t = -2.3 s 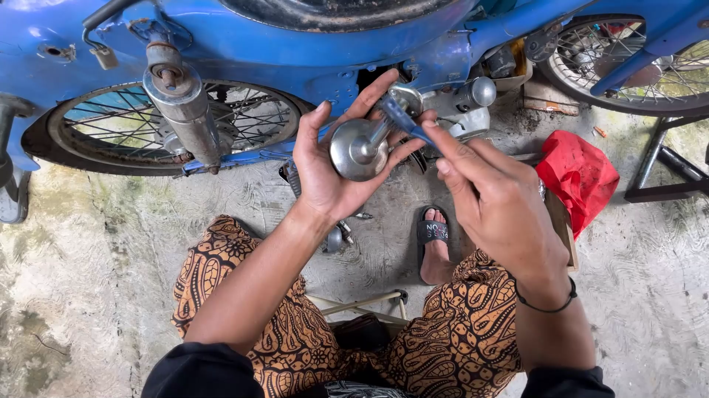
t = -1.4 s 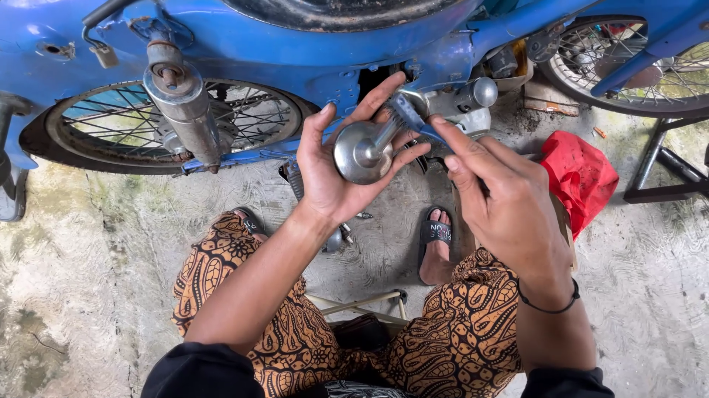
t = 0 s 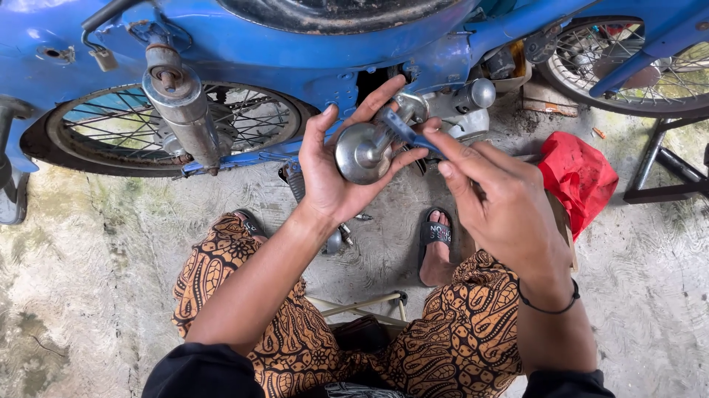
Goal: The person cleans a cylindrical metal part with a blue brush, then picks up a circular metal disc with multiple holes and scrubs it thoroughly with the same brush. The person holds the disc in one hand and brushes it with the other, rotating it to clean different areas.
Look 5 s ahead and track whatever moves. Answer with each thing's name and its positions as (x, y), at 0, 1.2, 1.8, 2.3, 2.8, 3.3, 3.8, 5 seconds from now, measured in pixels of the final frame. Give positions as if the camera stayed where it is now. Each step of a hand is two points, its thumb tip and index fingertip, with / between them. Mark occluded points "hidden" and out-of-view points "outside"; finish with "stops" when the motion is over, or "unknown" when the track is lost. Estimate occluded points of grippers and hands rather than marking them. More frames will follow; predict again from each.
blue brush: (428, 144) (437, 154) (441, 156) (443, 152) (442, 192) (448, 177) (444, 137) (452, 157)
silver metal part with round base and flanged tube: (374, 142) (383, 150) (398, 153) (387, 139) (398, 139) (403, 132) (374, 115) (387, 125)
left hand: (335, 108)/(404, 79) (353, 105)/(414, 94) (374, 107)/(432, 106) (362, 112)/(405, 82) (378, 116)/(408, 87) (393, 119)/(433, 99) (361, 98)/(396, 92) (366, 103)/(411, 110)
right hand: (445, 166)/(433, 128) (425, 170)/(437, 137) (427, 173)/(444, 142) (421, 166)/(435, 144) (412, 166)/(418, 140) (428, 154)/(437, 131) (435, 145)/(446, 140) (435, 165)/(443, 160)

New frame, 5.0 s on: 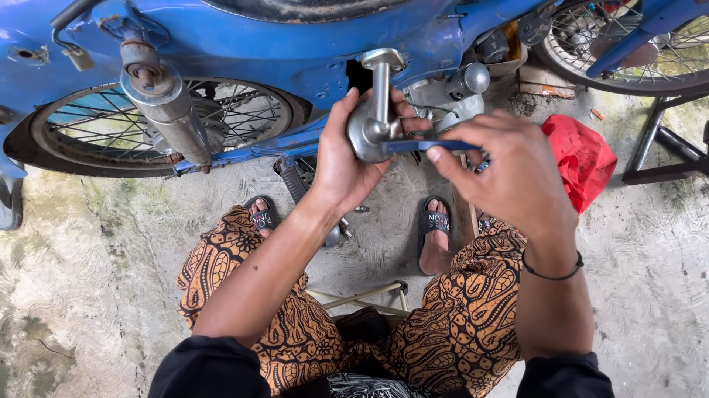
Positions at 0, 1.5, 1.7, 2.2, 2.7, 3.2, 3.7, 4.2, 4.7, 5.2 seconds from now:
blue brush: (445, 145) (449, 149) (454, 146) (459, 142) (469, 140) (504, 150) (537, 183) (537, 199) (548, 199) (569, 199)
silver metal part with round base and flanged tube: (378, 114) (384, 118) (386, 120) (383, 118) (379, 111) (383, 164) (321, 241) (314, 226) (316, 218) (318, 211)
left hand: (355, 92)/(402, 97) (367, 95)/(412, 100) (369, 98)/(411, 102) (364, 96)/(408, 103) (361, 92)/(404, 96) (382, 160)/(390, 165) (325, 248)/(314, 246) (313, 235)/(309, 225) (341, 222)/(326, 204) (368, 179)/(358, 157)
right hand: (428, 154)/(437, 148) (426, 159)/(428, 151) (429, 149)/(436, 152) (423, 147)/(449, 144) (433, 142)/(459, 142) (469, 141)/(494, 153) (501, 171)/(527, 183) (510, 189)/(525, 192) (518, 193)/(535, 198) (545, 196)/(552, 199)

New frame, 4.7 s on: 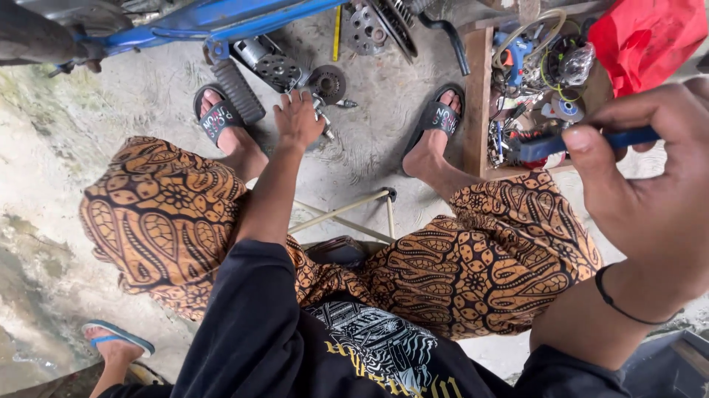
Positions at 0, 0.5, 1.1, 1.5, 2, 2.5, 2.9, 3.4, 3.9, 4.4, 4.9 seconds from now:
blue brush: (620, 138) (655, 137) (644, 148) (641, 159) (643, 138) (592, 111) (498, 99) (524, 98) (549, 114) (602, 80) outside
round metal disc with holes: (278, 71) (278, 71) (278, 71) (274, 70) (269, 69) (328, 91) (403, 96) (433, 109) (450, 148) (463, 108) outside
left hand: (324, 117)/(304, 92) (359, 56)/(345, 21) (364, 42)/(359, 33) (292, 58)/(279, 40) (273, 76)/(280, 86) (318, 83)/(311, 92) (375, 91)/(370, 106) (352, 119)/(397, 89) (256, 166)/(419, 37) (263, 54)/outside outside
right hand: (573, 124)/(598, 131) (614, 127)/(623, 130) (608, 142)/(614, 133) (608, 148)/(613, 140) (596, 123)/(612, 119) (544, 104)/(560, 92) (463, 130)/(485, 92) (492, 106)/(490, 87) (525, 133)/(501, 112) (517, 112)/(509, 89) outside

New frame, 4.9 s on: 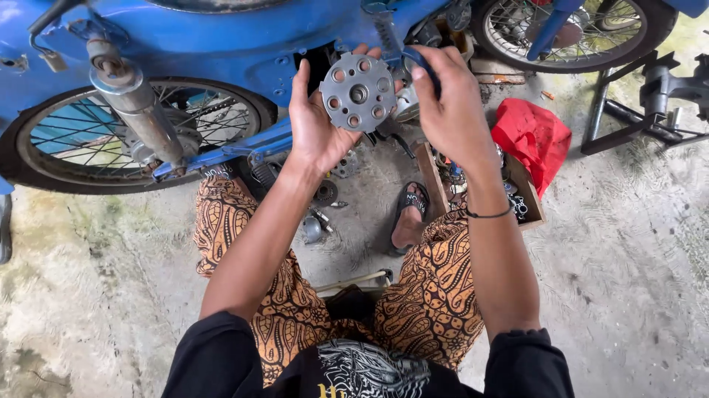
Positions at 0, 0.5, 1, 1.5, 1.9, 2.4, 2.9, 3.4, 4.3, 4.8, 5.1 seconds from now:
blue brush: (423, 66) (391, 84) (417, 89) (390, 147) (394, 145) (405, 117) (380, 149) (405, 129) (415, 131) (393, 151) (419, 120)
round metal disc with holes: (359, 93) (349, 89) (368, 79) (374, 118) (373, 119) (365, 114) stops
left hand: (306, 62)/(367, 49) (300, 59)/(354, 43) (324, 41)/(381, 33) (333, 84)/(385, 81) (328, 84)/(385, 82) (318, 81)/(373, 78) (315, 81)/(372, 79) (316, 83)/(374, 79) (317, 80)/(373, 72) (319, 85)/(375, 83) (319, 82)/(376, 76)
right hand: (411, 74)/(406, 57) (388, 93)/(390, 85) (426, 103)/(432, 87) (401, 157)/(401, 144) (406, 161)/(407, 151) (410, 142)/(413, 130) (396, 164)/(398, 156) (410, 140)/(416, 134) (417, 134)/(433, 130) (398, 150)/(412, 143) (419, 126)/(435, 119)

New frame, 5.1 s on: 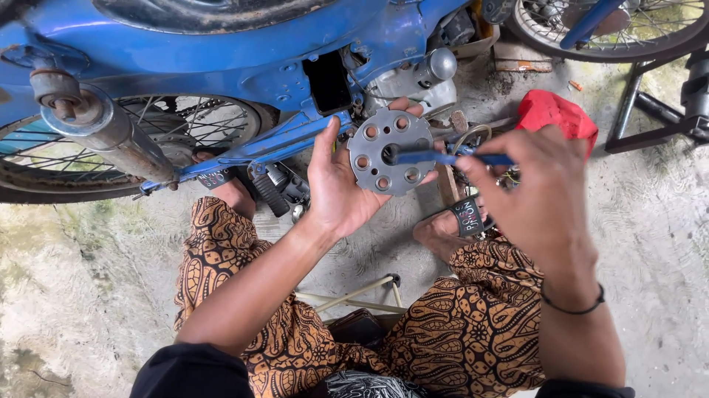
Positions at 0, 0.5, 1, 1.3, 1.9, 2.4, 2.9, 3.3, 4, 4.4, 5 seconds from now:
blue brush: (456, 159) (429, 172) (422, 181) (426, 172) (449, 154) (447, 155) (418, 180) (425, 173) (425, 169) (425, 172) (443, 170)
right hand: (456, 168)/(476, 158) (431, 175)/(454, 165) (424, 184)/(446, 172) (429, 174)/(450, 166) (447, 158)/(467, 153) (445, 160)/(466, 156) (421, 183)/(438, 174) (424, 178)/(444, 169) (426, 178)/(437, 167) (430, 179)/(438, 168) (453, 177)/(454, 172)

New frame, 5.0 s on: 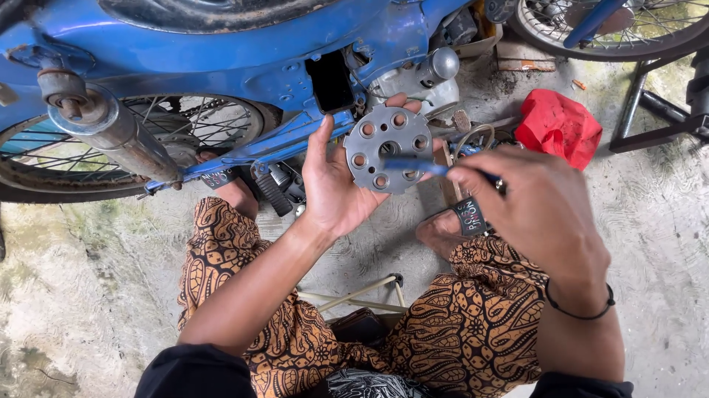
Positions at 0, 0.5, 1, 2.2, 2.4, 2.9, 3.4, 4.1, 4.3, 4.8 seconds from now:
blue brush: (445, 170) (447, 168) (431, 191) (393, 190) (404, 177) (425, 174) (435, 158) (432, 162) (448, 140) (428, 163)
right hand: (455, 177)/(456, 173) (456, 177)/(456, 172) (443, 192)/(442, 185) (416, 228)/(391, 174) (430, 216)/(404, 162) (441, 198)/(425, 160) (443, 172)/(444, 158) (441, 171)/(458, 160) (456, 153)/(470, 143) (439, 172)/(451, 160)

